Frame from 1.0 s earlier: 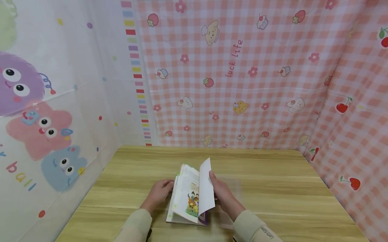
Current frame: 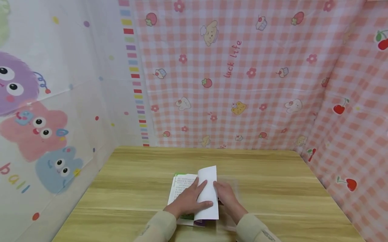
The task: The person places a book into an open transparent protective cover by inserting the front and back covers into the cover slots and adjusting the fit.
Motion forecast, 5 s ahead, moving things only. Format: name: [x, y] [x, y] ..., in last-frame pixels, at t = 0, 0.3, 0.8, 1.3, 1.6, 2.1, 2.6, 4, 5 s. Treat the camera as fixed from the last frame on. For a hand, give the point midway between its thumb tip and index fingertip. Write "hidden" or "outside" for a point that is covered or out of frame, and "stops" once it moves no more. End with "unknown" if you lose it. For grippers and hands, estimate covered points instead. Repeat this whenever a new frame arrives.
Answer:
transparent plastic book cover: [226, 202] [226, 202] [228, 201] [228, 200] [229, 200] [228, 200] [229, 199] [230, 200] [230, 196]
right hand: [210, 181] [212, 184] [219, 189] [218, 195] [218, 195] [218, 195] [220, 194] [220, 192] [212, 195]

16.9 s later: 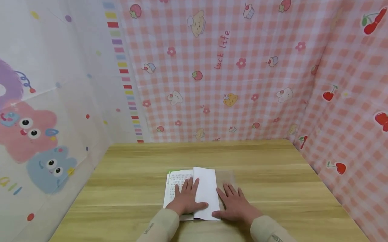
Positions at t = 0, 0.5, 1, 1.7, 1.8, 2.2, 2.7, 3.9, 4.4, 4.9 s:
transparent plastic book cover: [226, 190] [226, 190] [226, 189] [226, 188] [227, 188] [227, 189] [228, 189] [220, 194] stops
left hand: [202, 188] [198, 181] [198, 180] [199, 180] [199, 179] [201, 180] [202, 182] [203, 186] stops

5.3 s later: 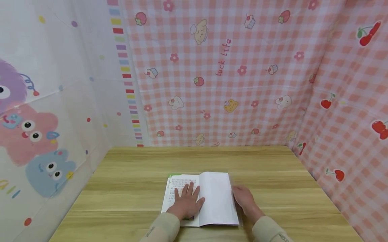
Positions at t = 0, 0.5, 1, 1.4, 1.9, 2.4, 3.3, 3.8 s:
purple children's storybook: [199, 199] [198, 197] [195, 197] [190, 199] [190, 197] [185, 198] stops
transparent plastic book cover: [218, 200] [215, 194] [209, 193] [200, 196] [192, 195] [185, 198] stops
left hand: [200, 189] [199, 188] [200, 181] [200, 170] [191, 176] [175, 181] [186, 187] [189, 189]
right hand: [230, 185] [217, 177] [208, 173] [199, 171] [197, 185] [194, 201] [197, 199] [203, 195]

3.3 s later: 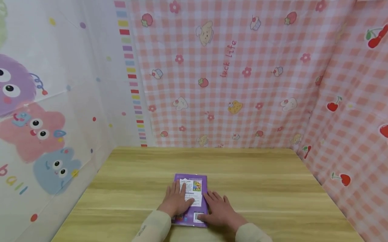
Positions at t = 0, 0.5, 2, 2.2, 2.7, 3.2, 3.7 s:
purple children's storybook: [189, 200] [190, 200] [183, 190] [197, 181] [214, 177] [213, 186] [209, 195]
transparent plastic book cover: [189, 200] [190, 200] [183, 190] [197, 181] [214, 177] [213, 186] [209, 195]
left hand: [189, 188] [192, 190] [198, 188] [206, 181] [207, 163] [204, 169] [192, 178]
right hand: [200, 200] [206, 196] [211, 188] [209, 181] [228, 173] [225, 181] [222, 183]

